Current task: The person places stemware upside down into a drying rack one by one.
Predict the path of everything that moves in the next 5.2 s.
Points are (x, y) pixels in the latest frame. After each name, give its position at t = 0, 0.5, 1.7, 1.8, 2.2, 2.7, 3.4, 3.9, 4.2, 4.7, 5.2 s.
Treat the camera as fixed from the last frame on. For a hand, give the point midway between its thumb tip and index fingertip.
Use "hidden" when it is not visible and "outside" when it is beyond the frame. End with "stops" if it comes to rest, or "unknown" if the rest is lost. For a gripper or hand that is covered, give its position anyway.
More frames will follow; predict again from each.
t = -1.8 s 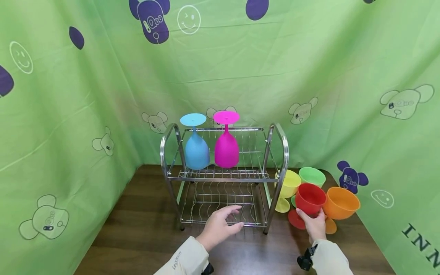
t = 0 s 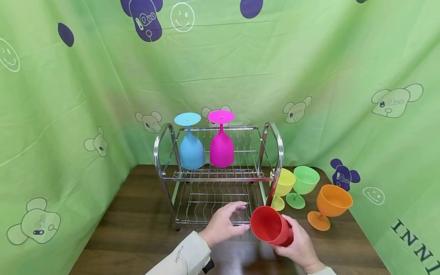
red plastic goblet: (273, 229) (261, 230) (242, 231) (238, 229) (229, 231) (228, 224) (241, 214) (249, 214) (250, 211) (250, 201) (255, 176)
left hand: (260, 216) (263, 218) (248, 229) (245, 227) (231, 226) (223, 224) (232, 219) (240, 220) (241, 217) (240, 210) (226, 198)
right hand: (288, 231) (276, 232) (255, 232) (254, 230) (262, 239) (256, 244) (265, 215) (269, 209) (269, 207) (262, 200) (268, 174)

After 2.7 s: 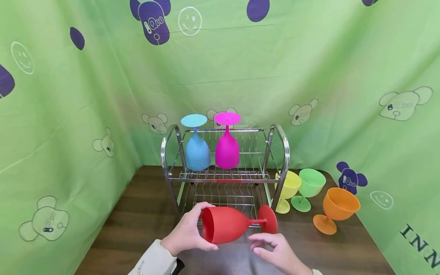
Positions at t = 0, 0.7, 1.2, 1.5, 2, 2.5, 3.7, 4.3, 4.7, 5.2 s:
red plastic goblet: (234, 224) (248, 214) (256, 215) (256, 212) (256, 202) (261, 177) (252, 135) (251, 133) (251, 132) (255, 136)
left hand: (228, 225) (238, 220) (246, 221) (247, 218) (245, 211) (231, 199) (182, 191) (186, 188) (185, 191) (185, 192)
right hand: (262, 245) (271, 216) (275, 210) (275, 208) (268, 201) (274, 175) (264, 129) (262, 131) (263, 129) (266, 134)

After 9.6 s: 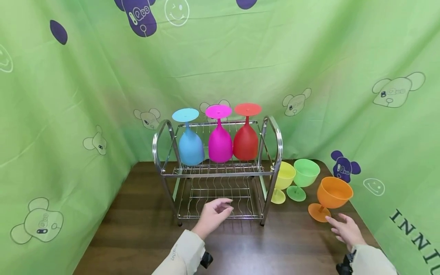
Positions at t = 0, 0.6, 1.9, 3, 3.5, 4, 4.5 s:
orange plastic goblet: (331, 197) (333, 196) (309, 207) (274, 224) (255, 223) (237, 225) (238, 231)
left hand: (243, 205) (254, 206) (253, 207) (249, 208) (248, 206) (249, 213) (248, 225)

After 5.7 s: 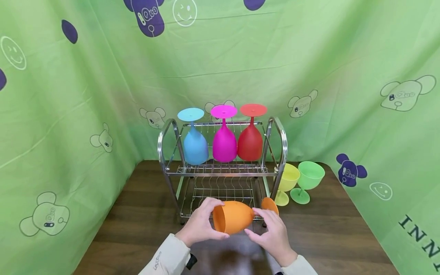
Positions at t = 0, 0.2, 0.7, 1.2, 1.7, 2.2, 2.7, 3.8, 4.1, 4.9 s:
orange plastic goblet: (239, 216) (239, 215) (239, 210) (242, 211) (242, 208) (246, 210) (251, 211) (242, 219) (241, 216) (239, 208)
left hand: (238, 220) (237, 220) (234, 218) (235, 219) (235, 219) (237, 220) (241, 217) (216, 206) (205, 201) (187, 197)
right hand: (260, 219) (262, 221) (262, 222) (258, 215) (256, 207) (262, 203) (265, 206) (252, 218) (252, 216) (250, 208)

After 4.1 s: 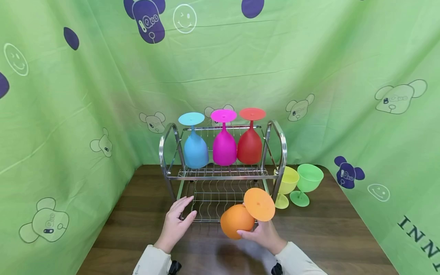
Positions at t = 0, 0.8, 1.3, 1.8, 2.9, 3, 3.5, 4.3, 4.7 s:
orange plastic goblet: (242, 218) (240, 211) (239, 207) (238, 203) (243, 192) (243, 191) (245, 192) (245, 189) (245, 188)
left hand: (206, 204) (188, 200) (184, 190) (185, 192) stops
right hand: (253, 218) (250, 211) (249, 207) (247, 202) (252, 188) (252, 187) (255, 187) (258, 184) (261, 182)

